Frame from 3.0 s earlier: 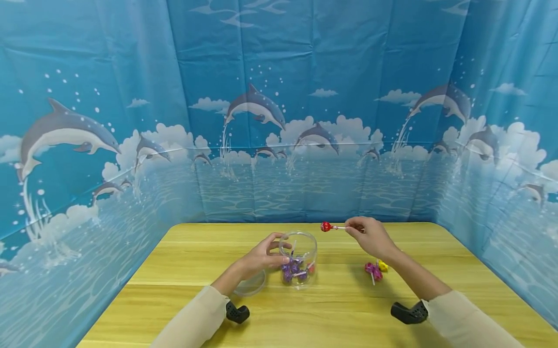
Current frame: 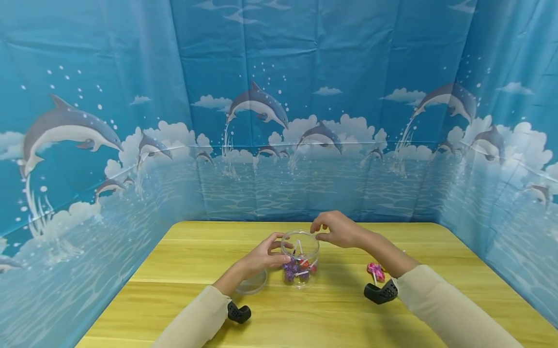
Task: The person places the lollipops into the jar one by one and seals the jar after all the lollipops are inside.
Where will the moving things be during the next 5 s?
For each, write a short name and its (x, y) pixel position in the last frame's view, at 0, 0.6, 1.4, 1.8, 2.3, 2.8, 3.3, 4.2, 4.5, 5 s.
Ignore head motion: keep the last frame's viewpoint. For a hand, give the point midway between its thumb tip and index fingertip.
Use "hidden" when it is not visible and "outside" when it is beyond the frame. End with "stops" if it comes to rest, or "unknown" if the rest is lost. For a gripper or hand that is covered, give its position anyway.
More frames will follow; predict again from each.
yellow lollipop: (386, 266) (386, 266) (386, 266) (386, 266) (386, 266) (386, 265) (389, 262) (374, 239) (358, 233) (332, 231)
right hand: (320, 236) (338, 235) (369, 234) (386, 240) (404, 249) (409, 256) (412, 254) (397, 231) (381, 225) (355, 221)

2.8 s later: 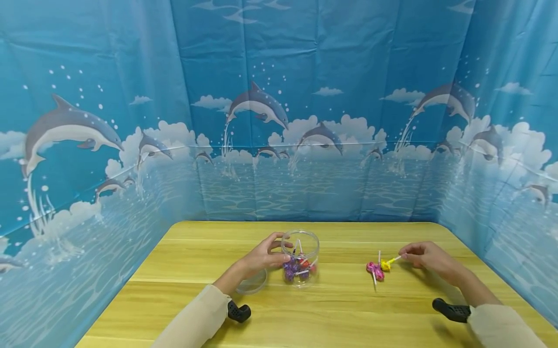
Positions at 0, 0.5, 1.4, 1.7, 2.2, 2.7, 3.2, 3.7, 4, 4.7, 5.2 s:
yellow lollipop: (386, 265) (389, 262) (374, 238) (358, 232) (332, 230) (309, 234) (296, 245) (292, 253) (292, 262) (297, 271) (297, 271)
right hand: (409, 255) (412, 254) (396, 230) (381, 224) (355, 221) (331, 223) (316, 230) (307, 238) (305, 245) (304, 243) (312, 238)

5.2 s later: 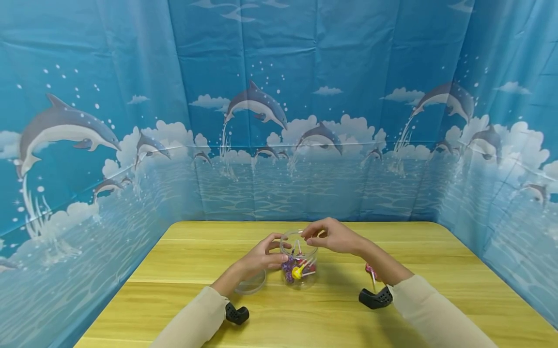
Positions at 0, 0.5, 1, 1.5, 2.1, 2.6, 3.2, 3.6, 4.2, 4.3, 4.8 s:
pink lollipop: (379, 275) (379, 275) (379, 275) (379, 275) (379, 275) (377, 273) (376, 267) (368, 254) (339, 240) (335, 240) (310, 232)
right hand: (312, 239) (323, 239) (335, 241) (354, 241) (378, 245) (383, 253) (385, 248) (381, 238) (355, 226) (350, 224) (327, 218)

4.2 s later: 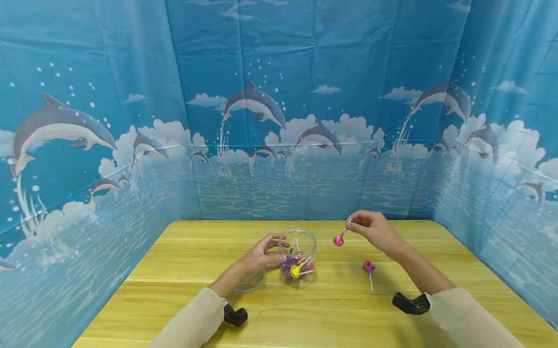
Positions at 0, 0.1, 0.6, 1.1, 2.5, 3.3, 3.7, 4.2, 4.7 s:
pink lollipop: (338, 240) (334, 239) (309, 232) (294, 245) (295, 262) stops
right hand: (354, 225) (349, 223) (326, 217) (304, 232) (318, 231) (353, 242) (369, 259) (380, 283) (388, 280)

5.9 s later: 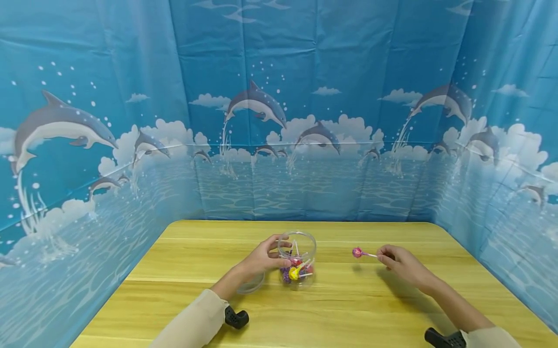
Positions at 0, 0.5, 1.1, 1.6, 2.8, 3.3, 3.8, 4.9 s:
pink lollipop: (358, 252) (339, 236) (312, 232) (292, 244) (286, 267) stops
left hand: (300, 247) (300, 247) (299, 247) (299, 247) (299, 247) (296, 247) (258, 254) (255, 270)
right hand: (386, 258) (367, 241) (339, 233) (317, 237) (304, 235) (306, 244) stops

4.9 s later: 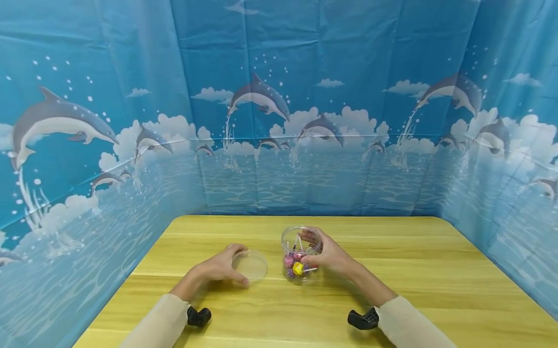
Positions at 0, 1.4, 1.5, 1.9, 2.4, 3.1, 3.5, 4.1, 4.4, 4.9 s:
clear plastic jar lid: (249, 267) (263, 239) (264, 237) (267, 227) (272, 223) (291, 226) (299, 231) (303, 237) stops
left hand: (258, 264) (272, 235) (272, 233) (276, 222) (285, 216) (303, 221) (313, 230) (316, 237) stops

